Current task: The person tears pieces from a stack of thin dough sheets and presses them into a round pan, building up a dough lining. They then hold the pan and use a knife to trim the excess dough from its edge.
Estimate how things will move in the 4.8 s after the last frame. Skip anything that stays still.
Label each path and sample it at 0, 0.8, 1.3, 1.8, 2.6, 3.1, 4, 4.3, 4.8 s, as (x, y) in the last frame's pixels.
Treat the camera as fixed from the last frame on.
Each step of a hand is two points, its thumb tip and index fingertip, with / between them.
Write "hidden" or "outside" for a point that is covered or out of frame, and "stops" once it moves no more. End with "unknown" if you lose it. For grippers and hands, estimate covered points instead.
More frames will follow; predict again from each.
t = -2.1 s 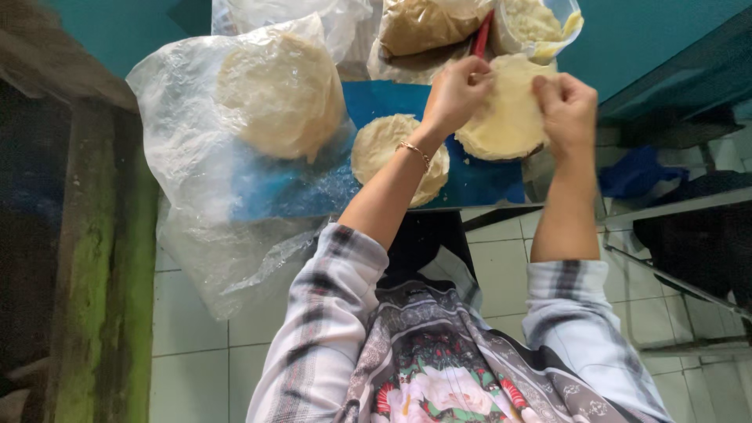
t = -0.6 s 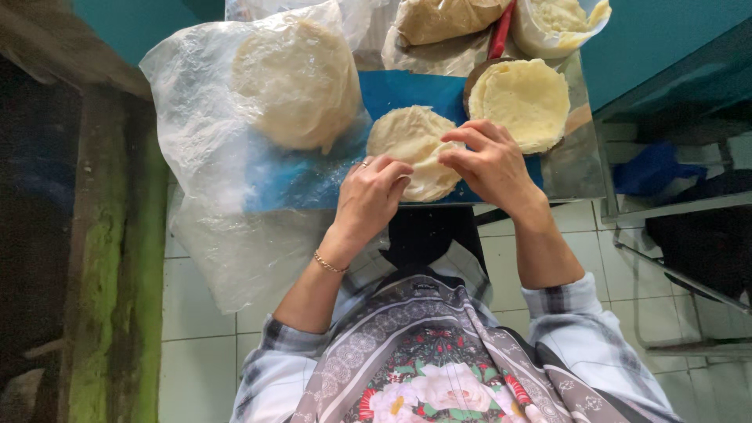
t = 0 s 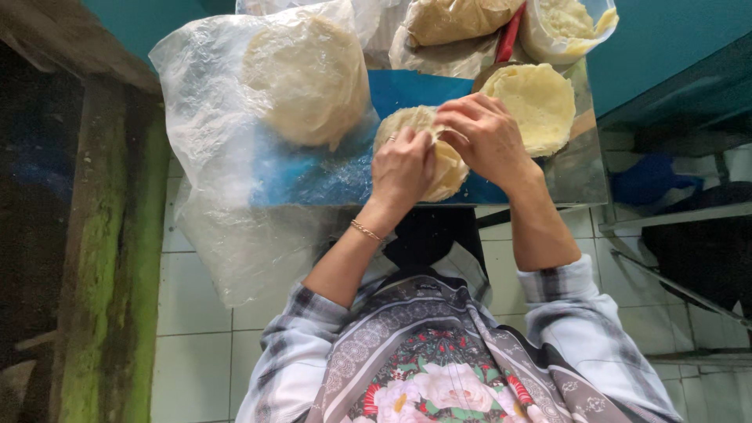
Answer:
thin round dough sheet: (416, 129) (441, 134) (443, 132) (420, 127) (448, 139) (461, 141) (514, 121) (527, 92) (524, 107)
thin round dough sheet: hidden hidden hidden hidden (436, 142) (447, 145) (373, 161) (378, 167) (387, 161)
left hand: (437, 149)/(427, 143) (432, 126)/(426, 126) (443, 138)/(435, 129) (409, 157)/(399, 146) (405, 148)/(409, 142) (457, 155)/(449, 141) (345, 148)/(341, 145) (365, 160)/(362, 159) (373, 155)/(368, 150)
right hand: (443, 134)/(444, 123) (470, 165)/(457, 152) (438, 159)/(445, 98) (432, 131)/(438, 119) (490, 124)/(488, 120) (465, 153)/(476, 134) (536, 98)/(529, 99) (574, 46)/(564, 64) (554, 87)/(559, 82)

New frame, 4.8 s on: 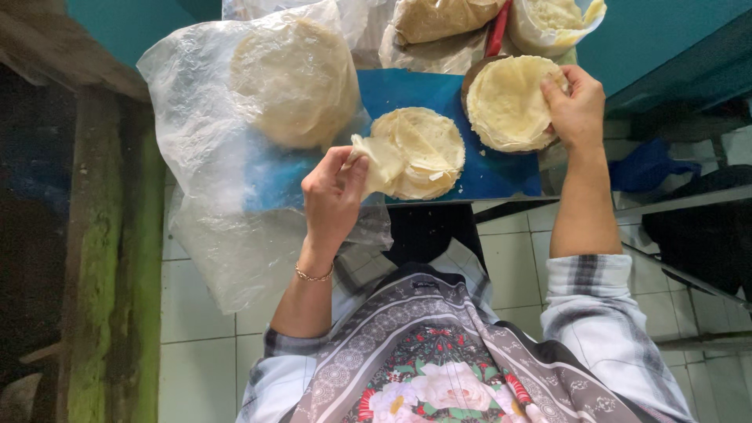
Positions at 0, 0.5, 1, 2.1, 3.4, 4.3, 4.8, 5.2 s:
thin round dough sheet: (378, 163) (381, 160) (403, 149) (488, 77) (519, 104) stops
thin round dough sheet: hidden hidden hidden hidden (450, 174) (441, 204) (441, 214) (441, 224)
left hand: (365, 158)/(359, 152) (365, 155)/(359, 151) (388, 128)/(385, 117) (417, 150)/(429, 114) (403, 161)/(405, 146) (435, 209)/(436, 203) (439, 220)/(435, 211) (424, 218)/(426, 217)
right hand: (545, 82)/(549, 76) (494, 127)/(502, 125) (495, 124)/(500, 118) (522, 42)/(510, 58) (486, 148)/(476, 150) (452, 207)/(450, 201) (452, 218)/(454, 214) (462, 229)/(465, 223)

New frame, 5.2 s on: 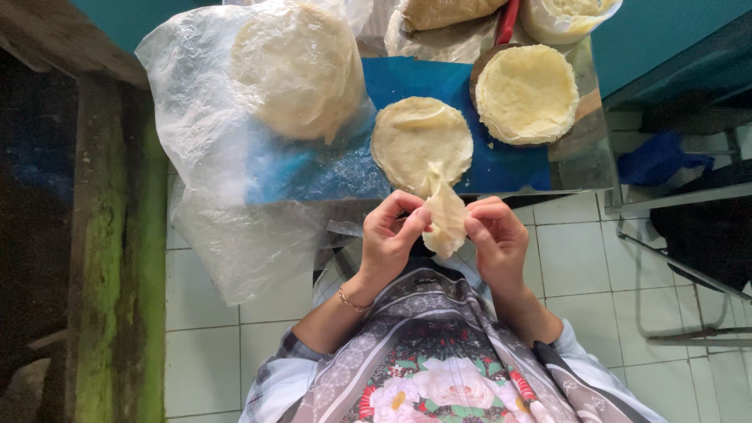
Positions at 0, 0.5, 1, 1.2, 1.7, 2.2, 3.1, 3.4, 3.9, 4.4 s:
thin round dough sheet: (444, 217) (442, 231) (448, 241) (441, 239) (449, 237) (450, 246) (484, 234) (520, 196) (521, 91) (517, 95)
thin round dough sheet: hidden hidden hidden hidden hidden hidden (434, 271) (417, 283) (419, 285) (412, 284)
left hand: (427, 211)/(429, 210) (433, 235)/(434, 232) (443, 239)/(438, 235) (440, 235)/(439, 234) (441, 245)/(438, 245) (444, 236)/(441, 235) (441, 240)/(440, 229) (445, 260)/(443, 252) (445, 258)/(442, 255) (448, 248)/(446, 244)
right hand: (465, 222)/(468, 216) (456, 228)/(454, 201) (454, 238)/(451, 230) (460, 231)/(458, 224) (464, 227)/(457, 207) (462, 229)/(469, 224) (530, 202)/(517, 199) (548, 164)/(550, 156) (552, 49)/(554, 51) (553, 71)/(560, 62)

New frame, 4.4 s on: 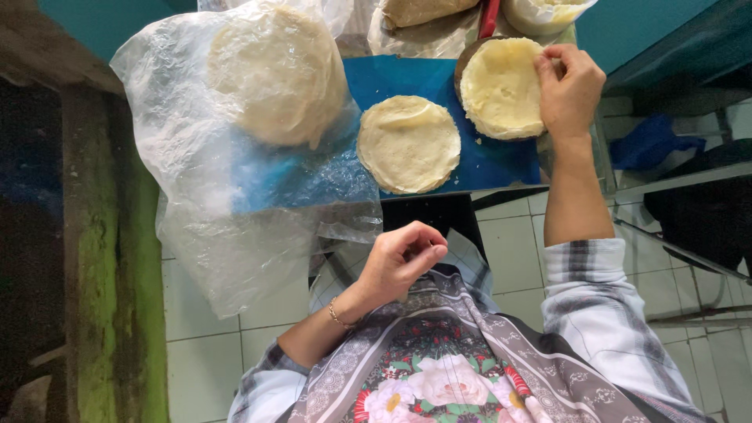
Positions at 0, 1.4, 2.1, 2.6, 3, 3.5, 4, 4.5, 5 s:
thin round dough sheet: (405, 289) (659, 74) (540, 83) (531, 99) stops
left hand: (441, 250)/(439, 246) (378, 215)/(382, 205) (387, 218)/(391, 210) (393, 221)/(397, 212) (382, 189)/(382, 182) (415, 183)/(411, 182) (416, 169)/(409, 169) (407, 171)/(403, 170) (402, 171)/(376, 134)
right hand: (541, 62)/(547, 52) (702, 36)/(692, 38) (493, 103)/(501, 98) (483, 133)/(490, 106) (428, 187)/(428, 179) (435, 181)/(438, 175) (422, 186)/(427, 172) (422, 170)/(427, 162) (428, 126)/(433, 126)

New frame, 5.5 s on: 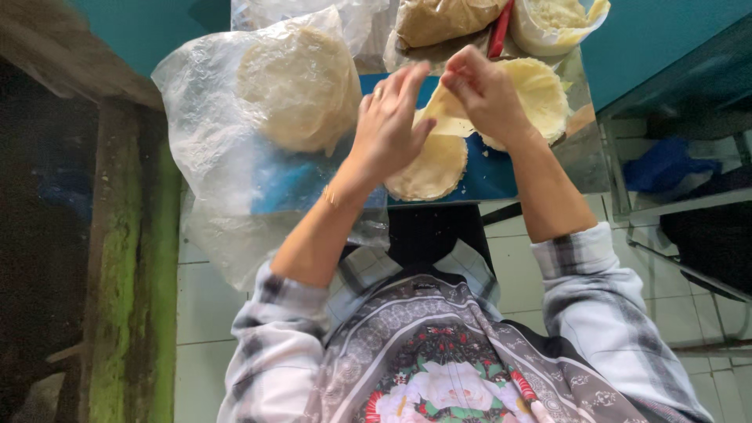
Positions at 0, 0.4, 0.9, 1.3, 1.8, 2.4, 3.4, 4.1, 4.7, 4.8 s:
thin round dough sheet: (444, 110) (426, 109) (473, 73) (517, 104) (528, 102) (525, 105) stops
thin round dough sheet: (427, 163) (427, 163) (427, 163) (427, 163) (427, 163) (427, 163) (416, 146) (425, 141) (387, 74) (389, 49)
left hand: (430, 125)/(423, 69) (422, 95)/(418, 84) (444, 54)/(439, 46) (499, 74)/(493, 77) (507, 77)/(503, 64) (504, 92)/(518, 81) (421, 165)/(416, 163) (409, 128)/(409, 133) (367, 4)/(369, 16) outside/(368, 14)
right hand: (443, 76)/(452, 71) (440, 118)/(447, 89) (500, 46)/(507, 40) (548, 71)/(555, 80) (559, 76)/(572, 80) (555, 87)/(559, 81) (448, 157)/(450, 152) (447, 175)/(441, 171) (451, 183)/(446, 177) (450, 183)/(447, 178)

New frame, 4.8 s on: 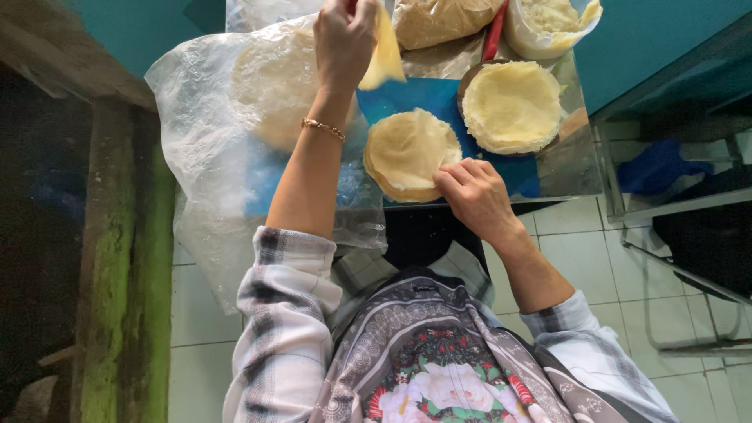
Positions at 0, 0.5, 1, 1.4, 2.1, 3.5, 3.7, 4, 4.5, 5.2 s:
thin round dough sheet: (382, 53) (501, 128) (512, 107) stops
thin round dough sheet: (415, 150) (415, 150) (415, 150) (415, 150) (415, 150) (404, 137) (391, 137) (381, 144) (423, 171) (518, 179)
left hand: outside/(361, 19) (522, 59)/(506, 62) (513, 64)/(509, 56) (498, 65)/(503, 51) (437, 183)/(434, 167) (424, 159)/(405, 125) (381, 142)/(378, 125) (359, 132)/(360, 117) (421, 139)/(425, 119) (499, 161)/(497, 154)
right hand: (442, 185)/(439, 180) (512, 117)/(521, 98) (535, 71)/(538, 79) (535, 75)/(544, 72) (514, 128)/(515, 126) (415, 136)/(418, 118) (423, 144)/(427, 130) (429, 185)/(423, 176) (458, 168)/(453, 130) (537, 156)/(536, 152)

